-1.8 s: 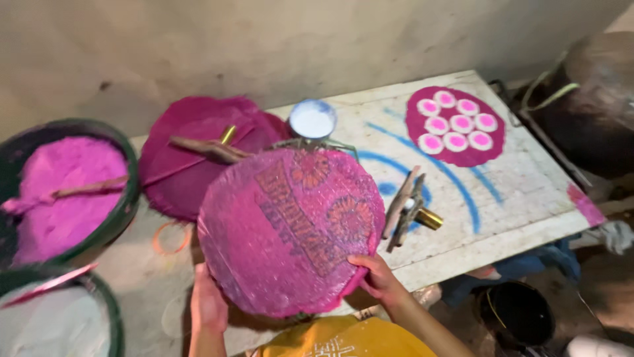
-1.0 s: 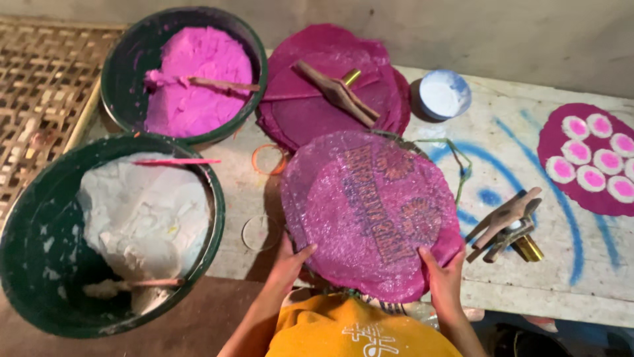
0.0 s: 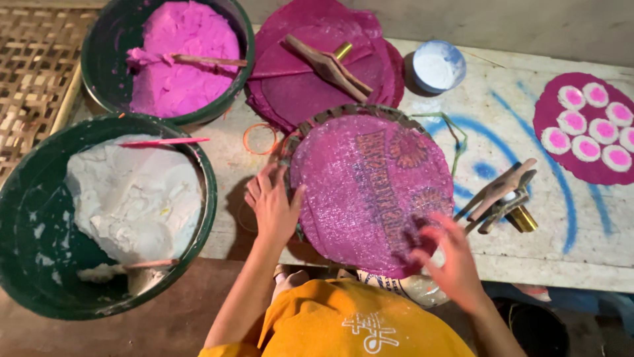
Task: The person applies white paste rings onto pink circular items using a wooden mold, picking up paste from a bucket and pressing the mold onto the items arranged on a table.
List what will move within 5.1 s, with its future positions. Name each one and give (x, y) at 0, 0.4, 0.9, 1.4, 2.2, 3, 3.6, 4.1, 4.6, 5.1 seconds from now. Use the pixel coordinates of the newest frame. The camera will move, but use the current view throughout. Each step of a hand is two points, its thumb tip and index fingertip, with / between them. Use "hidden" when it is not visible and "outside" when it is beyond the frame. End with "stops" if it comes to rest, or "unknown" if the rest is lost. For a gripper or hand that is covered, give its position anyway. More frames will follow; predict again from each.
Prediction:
pink printed round mesh sheet: (372, 193) (385, 199) (383, 179) (361, 187) stops
wooden dough press with brass nozzle: (501, 197) (501, 197) (501, 197) (501, 197) (532, 163) (310, 162) (307, 161) (308, 168) (412, 134) (450, 161)
white plastic ring mold: (252, 217) (252, 217) hidden hidden (243, 199) (289, 183) (289, 183) (289, 183) (297, 182) (305, 186)
left hand: (303, 190)/(283, 168) (326, 188)/(310, 165) (309, 171)/(291, 132) (256, 210)/(243, 190) (240, 187)/(237, 187) (211, 128)/(241, 135) (224, 138)/(246, 148) (222, 137)/(244, 145) (297, 217)/(307, 197) (305, 216)/(314, 197)
right hand: (418, 251)/(430, 233) (432, 236)/(453, 221) (448, 212)/(485, 186) (466, 206)/(535, 202) (503, 205)/(484, 187) (345, 152)/(367, 188) (327, 156)/(356, 173) (331, 163)/(350, 178) (449, 159)/(422, 184) (482, 197)/(441, 210)

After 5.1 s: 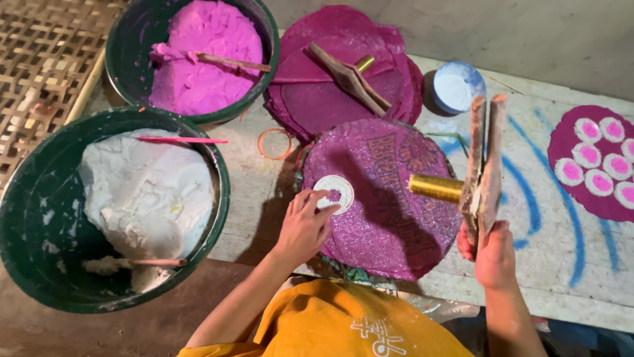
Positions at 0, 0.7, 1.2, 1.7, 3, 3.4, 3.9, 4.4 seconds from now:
wooden dough press with brass nozzle: (477, 183) (516, 206) (461, 217) (320, 312) (8, 192) (11, 190) (3, 192) outside
white plastic ring mold: (333, 195) (339, 195) (350, 150) stops
wooden spatula with white paste: (139, 263) (139, 263) (139, 263) (139, 263) (130, 219) (124, 204) (105, 194) (92, 215)
left hand: (329, 225)/(339, 208) (347, 217)/(324, 167) (418, 246)/(421, 194) (308, 312)/(308, 307) (53, 189)/(3, 172) (58, 188)/(8, 172) (50, 188)/(1, 173) (40, 183)/(1, 168)
right hand: (510, 223)/(464, 231) (541, 247)/(489, 243) (492, 269)/(472, 251) (360, 334)/(368, 309) (163, 205)/(161, 201) (151, 210)/(153, 212) (150, 206)/(134, 197) (143, 203)/(126, 204)

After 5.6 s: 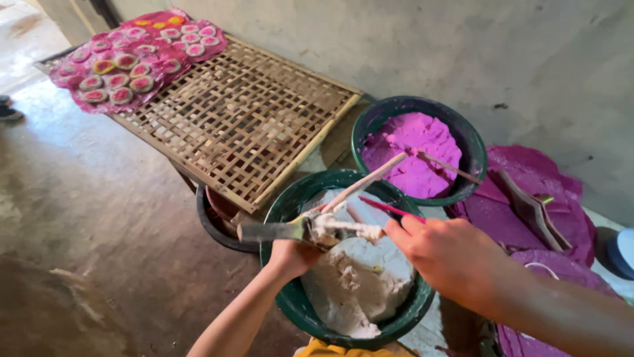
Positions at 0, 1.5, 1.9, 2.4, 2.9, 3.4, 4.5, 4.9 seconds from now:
wooden dough press with brass nozzle: (315, 223) (326, 195) (298, 182) (363, 248) outside outside outside (593, 349)
white plastic ring mold: (540, 273) (540, 273) (540, 273) (540, 273) (540, 273) (540, 273) (528, 327) (531, 318)
wooden spatula with white paste: (357, 230) (362, 221) (355, 213) (342, 309) stops
left hand: (344, 244)/(339, 211) (329, 208)/(323, 177) (312, 198)/(295, 167) (358, 281)/(364, 261) outside outside/(564, 329) (518, 356)/(530, 332) (513, 244)/(573, 247)
right hand: (405, 245)/(388, 228) (382, 248)/(374, 232) (374, 256)/(367, 236) (425, 269)/(410, 224) outside outside outside outside

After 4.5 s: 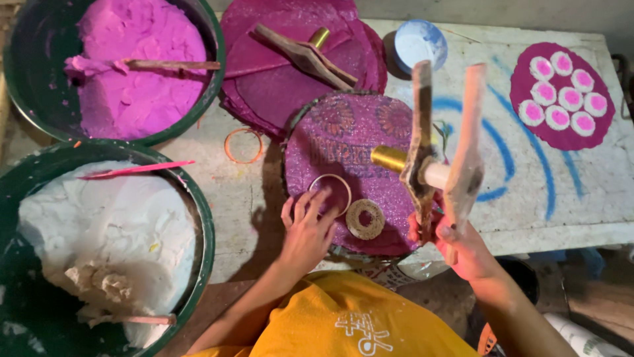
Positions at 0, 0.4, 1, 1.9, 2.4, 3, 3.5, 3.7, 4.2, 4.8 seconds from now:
wooden dough press with brass nozzle: (438, 173) (356, 204) (330, 181) (367, 169) (450, 156) (360, 161) (321, 143) (328, 135) (329, 143) (440, 141)
white plastic ring mold: (329, 196) (314, 197) (314, 197) (314, 197) (325, 185) (316, 162) (316, 162) (316, 162) (316, 162) (324, 160)
left hand: (332, 224)/(334, 198) (246, 144)/(305, 111) (245, 143)/(262, 146) (288, 143)/(311, 135) (334, 208)/(311, 149) (259, 104)/(308, 104) (228, 107)/(255, 119) (243, 100)/(266, 113) (245, 105)/(265, 116) (331, 173)/(337, 155)
right hand: (447, 228)/(417, 202) (408, 205)/(379, 240) (364, 184)/(379, 218) (414, 176)/(418, 204) (499, 178)/(440, 198) (405, 159)/(394, 191) (351, 139)/(381, 169) (357, 133)/(379, 157) (361, 139)/(383, 165) (476, 163)/(438, 185)

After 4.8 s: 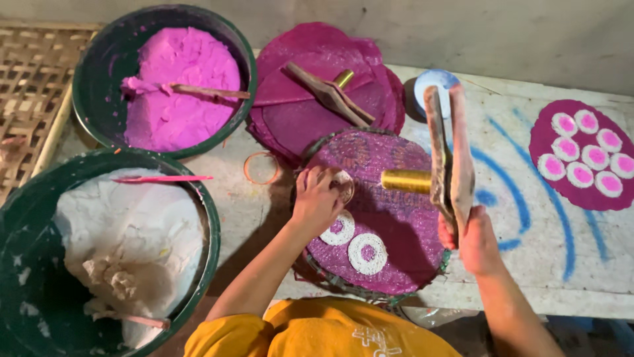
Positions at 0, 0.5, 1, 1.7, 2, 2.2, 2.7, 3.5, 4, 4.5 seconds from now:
wooden dough press with brass nozzle: (448, 178) (477, 194) (490, 206) (374, 350) outside outside outside outside outside (43, 267)
white plastic ring mold: (336, 187) (342, 189) (345, 176) (353, 156) stops
wooden spatula with white paste: (131, 318) (131, 318) (131, 318) (131, 318) (131, 318) (131, 318) (131, 318) (132, 245) (159, 291) outside
left hand: (341, 200)/(348, 184) (344, 197)/(352, 177) (358, 191)/(332, 144) outside/(361, 343) outside/(273, 346) outside outside (14, 275)/outside outside (87, 274)/(59, 240)
right hand: (483, 203)/(445, 222) (504, 227)/(457, 237) (514, 240)/(462, 245) outside/(437, 335) outside outside/(285, 351) (90, 279)/(80, 260) (186, 220)/(148, 230) (209, 267)/(178, 269) (71, 271)/(68, 257)

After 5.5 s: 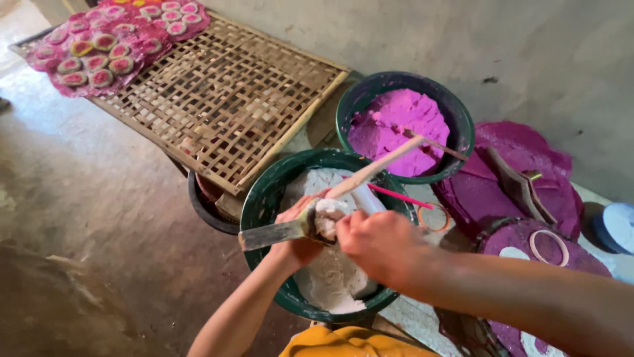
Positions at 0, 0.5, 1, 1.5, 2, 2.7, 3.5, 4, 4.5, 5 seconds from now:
pink printed round mesh sheet: (550, 288) (550, 288) (550, 288) (550, 288) (550, 288) (550, 288) (537, 319) (547, 312) (573, 305) (573, 305)
round woven tray with green string: (545, 286) (545, 286) (545, 286) (545, 286) (545, 286) (545, 286) (535, 320) (546, 313) (570, 305) (570, 305)
wooden dough press with brass nozzle: (317, 216) (298, 182) (302, 179) (382, 247) outside outside outside outside outside (558, 304)
white plastic ring mold: (549, 249) (549, 249) (549, 249) (549, 249) (549, 249) (549, 249) (549, 249) (549, 249) (523, 278) (529, 280)
wooden spatula with white paste: (335, 220) (330, 190) (335, 212) (312, 247) (289, 280) stops
left hand: (336, 224)/(333, 191) (310, 185)/(296, 163) (302, 194)/(296, 164) (376, 282)/(383, 265) outside/(489, 345) (498, 245)/(487, 231) (458, 312)/(467, 321) (476, 332)/(467, 329) (505, 303)/(513, 295) (525, 225)/(548, 222)
right hand: (363, 236)/(359, 222) (361, 221)/(345, 189) (356, 241)/(349, 216) (425, 253)/(414, 209) outside outside outside outside outside outside/(577, 346)

